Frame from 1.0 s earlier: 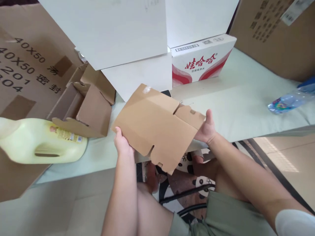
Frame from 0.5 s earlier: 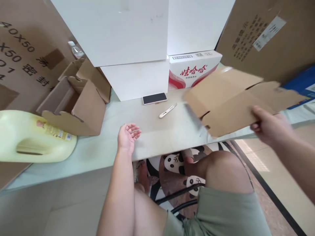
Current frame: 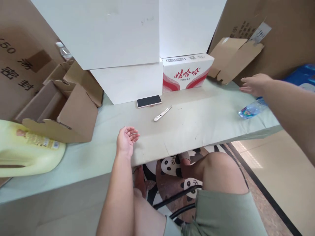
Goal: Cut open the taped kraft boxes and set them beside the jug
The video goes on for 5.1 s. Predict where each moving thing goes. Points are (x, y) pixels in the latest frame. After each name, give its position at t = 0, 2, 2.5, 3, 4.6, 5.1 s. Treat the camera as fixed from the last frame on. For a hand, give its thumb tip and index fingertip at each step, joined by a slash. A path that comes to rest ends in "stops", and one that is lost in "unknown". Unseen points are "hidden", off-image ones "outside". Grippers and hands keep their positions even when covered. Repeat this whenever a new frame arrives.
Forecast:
small taped kraft box: (62, 113) (152, 128) (155, 134) (145, 144) (139, 143) (150, 129)
left hand: (126, 127)/(132, 128) (114, 114)/(117, 108) unknown

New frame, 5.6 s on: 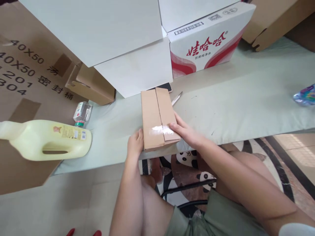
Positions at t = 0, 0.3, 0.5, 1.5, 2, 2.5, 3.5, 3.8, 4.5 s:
white utility knife: (176, 99) (176, 99) (176, 99) (176, 99) (176, 99) (176, 99) (176, 99) (176, 99) (188, 107)
right hand: (168, 123)/(168, 106) (169, 125)/(162, 120) (169, 126)/(161, 119) (168, 130)/(161, 118) (170, 128)/(163, 118) (170, 129)/(163, 119) (174, 123)/(174, 113) (179, 117)/(177, 105) (191, 113)/(188, 106)

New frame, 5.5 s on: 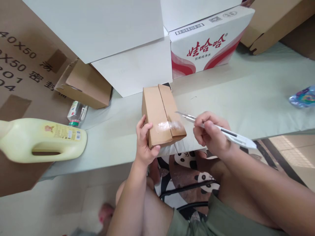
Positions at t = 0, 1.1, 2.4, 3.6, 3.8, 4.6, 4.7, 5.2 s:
white utility knife: (224, 133) (220, 150) (208, 126) (203, 124) stops
right hand: (201, 121)/(195, 126) (190, 140)/(185, 139) (189, 118)/(189, 117) (187, 122)/(188, 118) (188, 122)/(188, 119) stops

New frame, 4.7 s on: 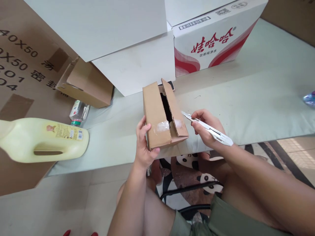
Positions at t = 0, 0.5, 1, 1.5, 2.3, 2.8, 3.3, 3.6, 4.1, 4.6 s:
white utility knife: (211, 130) (211, 130) (210, 132) (208, 132) (206, 134) (206, 134) (206, 135) stops
right hand: (191, 123)/(191, 121) (191, 123)/(191, 121) (190, 124)/(190, 123) (188, 126)/(188, 125) (186, 127)/(187, 126) stops

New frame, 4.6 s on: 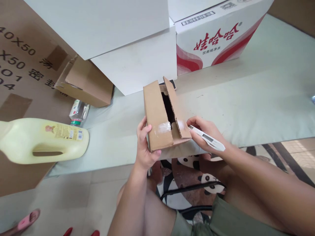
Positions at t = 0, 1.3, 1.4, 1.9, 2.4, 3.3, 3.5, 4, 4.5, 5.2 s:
white utility knife: (208, 138) (211, 139) (212, 139) (228, 142) (236, 153) (236, 138) (235, 138) (238, 138) (235, 138) (230, 137)
left hand: (160, 155)/(150, 127) (162, 151)/(153, 124) (163, 151)/(153, 124) (164, 150)/(154, 123) (163, 150)/(153, 123) (161, 149)/(150, 122) stops
right hand: (188, 131)/(187, 128) (191, 130)/(190, 128) (192, 130)/(191, 128) (203, 133)/(200, 128) (211, 145)/(199, 138) (215, 131)/(202, 128) (213, 133)/(203, 130) (217, 133)/(203, 132) (214, 133)/(202, 132) (211, 133)/(199, 132)

